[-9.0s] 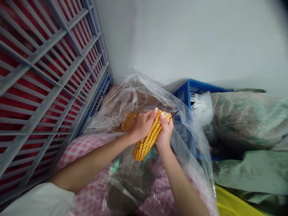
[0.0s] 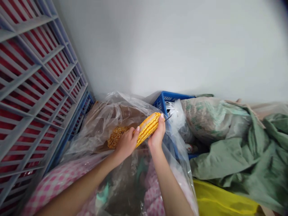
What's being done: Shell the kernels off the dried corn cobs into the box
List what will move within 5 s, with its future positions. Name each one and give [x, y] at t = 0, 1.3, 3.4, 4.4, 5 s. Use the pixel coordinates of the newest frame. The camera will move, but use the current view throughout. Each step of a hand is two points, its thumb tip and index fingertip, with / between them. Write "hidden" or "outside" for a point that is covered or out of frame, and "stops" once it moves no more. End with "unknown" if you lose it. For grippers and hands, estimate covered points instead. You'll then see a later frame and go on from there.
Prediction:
dried yellow corn cob: [144, 130] [145, 134] [154, 134] [141, 133] [140, 141]
small green-handled screwdriver: [166, 119] hidden hidden [156, 122] [156, 125]
left hand: [138, 128]/[137, 136] [133, 117]/[135, 131] [148, 137]/[150, 128] [139, 127]/[141, 130] [139, 129]/[139, 138]
right hand: [160, 117]/[157, 116] [152, 122]/[148, 121] unknown

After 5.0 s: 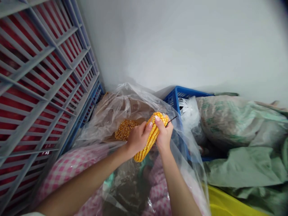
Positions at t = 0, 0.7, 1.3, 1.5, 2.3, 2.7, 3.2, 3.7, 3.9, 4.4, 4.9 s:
dried yellow corn cob: [150, 136] [150, 142] [148, 138] [147, 140] [149, 136] [145, 137] [144, 140] [143, 141] [144, 142] stops
small green-handled screwdriver: [170, 121] [169, 123] [168, 121] [167, 123] [172, 120] [166, 121] [162, 121] [161, 123] [161, 124] [162, 123] [165, 120]
left hand: [150, 124]/[149, 133] [151, 126]/[151, 135] [150, 121]/[151, 128] [151, 122]/[151, 130] [143, 111]/[146, 122] [150, 113]/[151, 121] [148, 113]/[152, 121] [145, 114]/[145, 127] [146, 116]/[144, 128] [148, 116]/[144, 129] [144, 106]/[146, 112]
right hand: [155, 118]/[157, 118] [156, 120]/[157, 122] [153, 118]/[156, 121] [154, 119]/[156, 122] [160, 117]/[159, 120] [153, 117]/[155, 120] [152, 116]/[153, 123] [150, 118]/[152, 125] [151, 119]/[151, 126] [154, 120]/[153, 126] [156, 117]/[154, 123]

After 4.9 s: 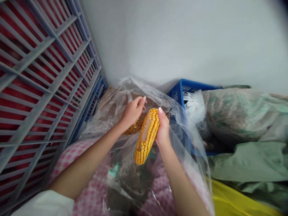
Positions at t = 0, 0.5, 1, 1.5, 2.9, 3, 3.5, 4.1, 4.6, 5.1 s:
dried yellow corn cob: [147, 136] [141, 140] [143, 138] [146, 140] [151, 140] [152, 135] [155, 124] [158, 121] [154, 121] [156, 128]
small green-handled screwdriver: [168, 113] [161, 113] [157, 113] [161, 114] [172, 110] [172, 110] [175, 111] [180, 114] [177, 115] [181, 117]
left hand: [147, 99]/[148, 105] [147, 103]/[148, 117] [143, 101]/[145, 116] [148, 105]/[148, 118] [148, 102]/[153, 104] [145, 100]/[148, 102] [151, 113]/[153, 124] [148, 108]/[152, 120] [151, 111]/[151, 120] [151, 110]/[153, 122]
right hand: [159, 110]/[157, 116] [152, 110]/[151, 118] [147, 111]/[150, 119] [153, 112]/[152, 118] [167, 107]/[157, 111] [168, 107]/[161, 111] [166, 105]/[164, 105] [168, 107]/[170, 106] [166, 107]/[166, 105] [170, 107]/[168, 107]

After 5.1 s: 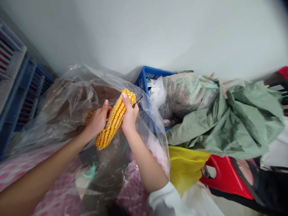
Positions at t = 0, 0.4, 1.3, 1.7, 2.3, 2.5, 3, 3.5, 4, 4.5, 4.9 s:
dried yellow corn cob: [115, 119] [116, 113] [111, 118] [112, 121] [114, 124] [111, 120] [106, 121] [102, 126] [107, 126] [100, 127] [100, 128]
small green-handled screwdriver: [136, 103] [138, 102] [129, 103] [130, 105] [134, 103] [134, 102] [122, 104] [119, 105] [125, 103] [115, 106] [116, 108]
left hand: [107, 102]/[114, 113] [106, 99]/[113, 112] [104, 103]/[112, 116] [108, 105]/[111, 119] [107, 103]/[112, 118] [103, 97]/[109, 115] [103, 94]/[114, 103] [100, 98]/[109, 111] [103, 96]/[110, 109] [95, 91]/[106, 105] [99, 96]/[106, 107]
right hand: [123, 95]/[124, 96] [127, 93]/[130, 92] [115, 98]/[118, 98] [116, 100]/[120, 100] [121, 99]/[121, 101] [123, 96]/[122, 98] [107, 100]/[113, 100] [106, 101]/[108, 103] [115, 99]/[114, 102] [101, 103]/[104, 106] [105, 105]/[105, 107]

